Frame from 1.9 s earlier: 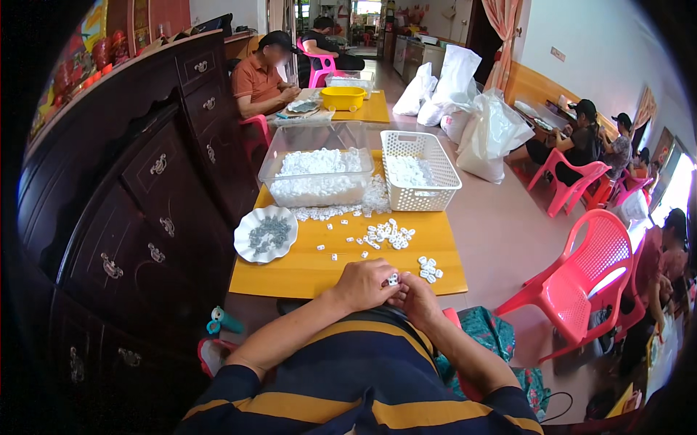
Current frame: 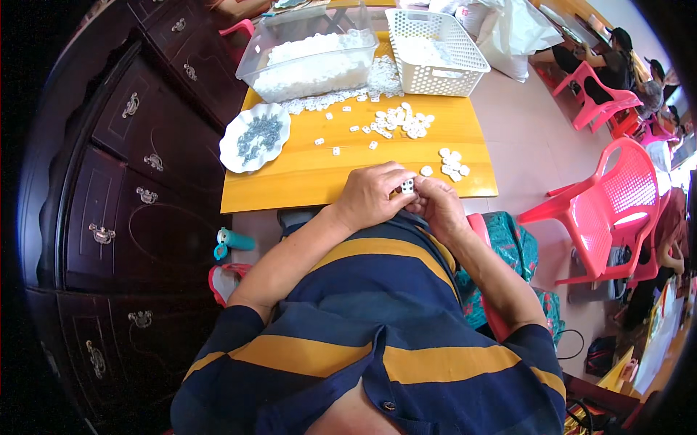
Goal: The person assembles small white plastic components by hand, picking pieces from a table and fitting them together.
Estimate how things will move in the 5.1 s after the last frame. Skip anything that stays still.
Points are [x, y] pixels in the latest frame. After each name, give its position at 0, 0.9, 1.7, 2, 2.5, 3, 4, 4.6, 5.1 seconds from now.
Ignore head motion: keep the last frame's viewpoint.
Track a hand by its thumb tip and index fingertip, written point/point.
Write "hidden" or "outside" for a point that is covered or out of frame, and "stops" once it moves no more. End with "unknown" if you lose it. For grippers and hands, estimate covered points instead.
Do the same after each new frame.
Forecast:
white plastic cap with insert: [407, 186] [410, 185] [463, 153] hidden hidden hidden hidden hidden hidden
small white rectangular plastic insert: hidden hidden [398, 176] [398, 176] [398, 176] [398, 176] [398, 176] [417, 169] [436, 162]
left hand: [413, 194]/[412, 176] [419, 192]/[416, 174] [392, 141]/[387, 142] [409, 140]/[404, 143] [409, 136]/[406, 137] [408, 138]/[412, 126] [396, 131]/[394, 130] [399, 134]/[395, 134] [423, 153]/[421, 153]
right hand: [421, 179]/[412, 185] [420, 178]/[416, 187] [468, 144]/[468, 147] [469, 136]/[471, 135] [448, 139]/[451, 138] [416, 136]/[416, 146] [412, 168]/[412, 161] [404, 171]/[408, 166] [440, 156]/[440, 155]

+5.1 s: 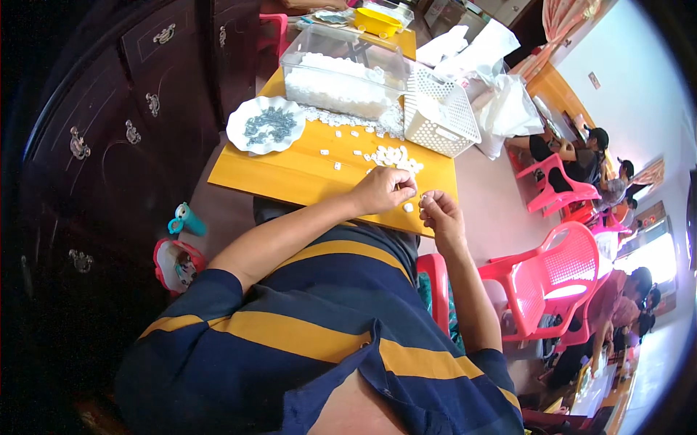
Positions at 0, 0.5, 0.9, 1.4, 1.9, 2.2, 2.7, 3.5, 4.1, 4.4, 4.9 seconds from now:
small white rectangular plastic insert: [423, 201] [410, 206] [410, 207] [410, 206] [410, 207] hidden hidden hidden hidden hidden hidden
small white rectangular plastic insert: hidden hidden hidden hidden hidden hidden hidden [395, 189] [400, 199] stops
left hand: [414, 191]/[411, 191] [408, 199]/[407, 199] [407, 199]/[406, 200] [407, 201]/[406, 202] [406, 205]/[403, 203] [401, 206]/[399, 203] [396, 188]/[401, 177] [397, 185]/[395, 190] [399, 199]/[406, 198] stops
right hand: [425, 198]/[424, 198] [416, 207]/[415, 206] [416, 206]/[414, 206] [413, 207]/[413, 207] [411, 206]/[412, 207] [405, 208]/[405, 209] [419, 203]/[419, 201] [420, 204]/[420, 202] [412, 208]/[411, 207] stops

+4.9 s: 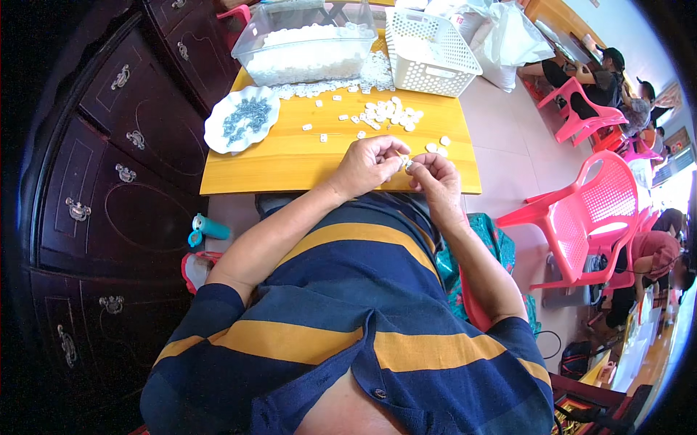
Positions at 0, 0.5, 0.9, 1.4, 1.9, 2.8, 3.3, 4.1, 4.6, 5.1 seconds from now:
left hand: [399, 159]/[406, 153] [403, 164]/[409, 159] [409, 178]/[413, 155] [408, 180]/[410, 164] [408, 178]/[408, 166] [401, 153]/[407, 137] unknown
right hand: [414, 165]/[413, 164] [410, 168]/[407, 166] [409, 164]/[406, 170] [413, 165]/[406, 169] [413, 166]/[407, 173] [418, 160]/[410, 166] [456, 144]/[455, 144] [459, 154]/[459, 153] stops

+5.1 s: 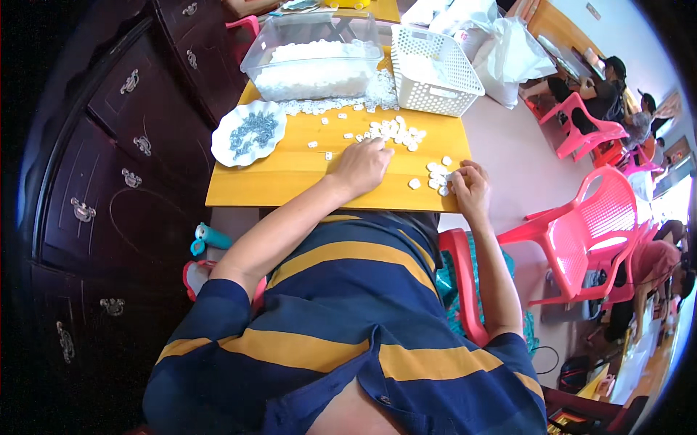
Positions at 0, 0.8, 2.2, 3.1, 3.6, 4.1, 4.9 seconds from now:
round white plastic cap: [446, 161] hidden [427, 148] [406, 167] stops
left hand: [387, 158]/[390, 152] [389, 162]/[384, 165] [396, 152]/[398, 150] [401, 163]/[401, 155] stops
right hand: [456, 175]/[458, 174] [440, 141]/[442, 137] [430, 148]/[429, 143] [409, 168]/[409, 162] stops

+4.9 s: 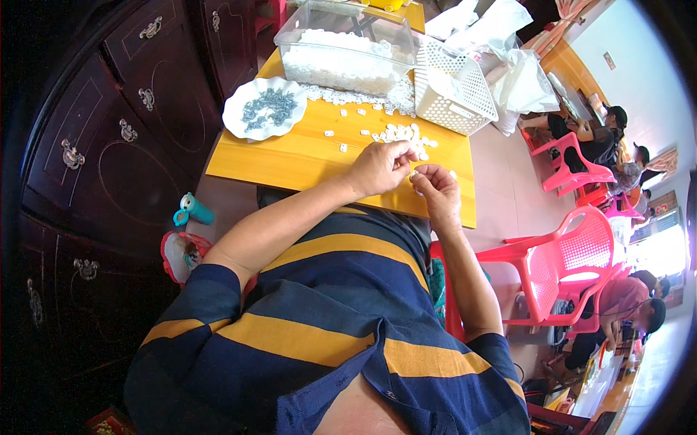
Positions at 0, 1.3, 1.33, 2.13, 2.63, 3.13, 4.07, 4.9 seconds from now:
round white plastic cap: [413, 174] [412, 176] [411, 176] [396, 170] [395, 169] [407, 177] [410, 174] [416, 173]
left hand: [408, 167]/[411, 160] [407, 169]/[411, 162] [407, 169]/[411, 162] [397, 171]/[404, 163] [392, 171]/[397, 156] [406, 175]/[408, 166] [405, 171]/[405, 170] [386, 154]/[387, 149]
right hand: [415, 176]/[417, 171] [413, 178]/[415, 173] [413, 178]/[415, 173] [399, 176]/[400, 174] [400, 176]/[402, 173] [410, 178]/[411, 175] [411, 177]/[412, 173] [418, 175]/[420, 171]

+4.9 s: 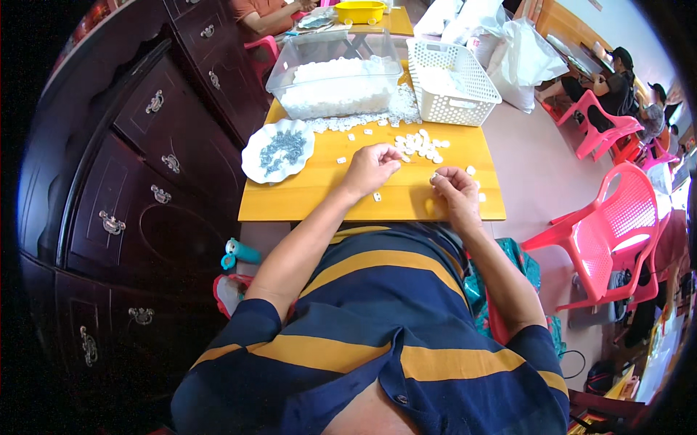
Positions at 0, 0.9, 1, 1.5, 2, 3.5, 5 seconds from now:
left hand: [401, 166]/[401, 161] [399, 153]/[399, 148] [399, 153]/[399, 148] [400, 155]/[397, 153] [398, 147]/[397, 143] [417, 174]/[420, 166] [421, 180]/[424, 172]

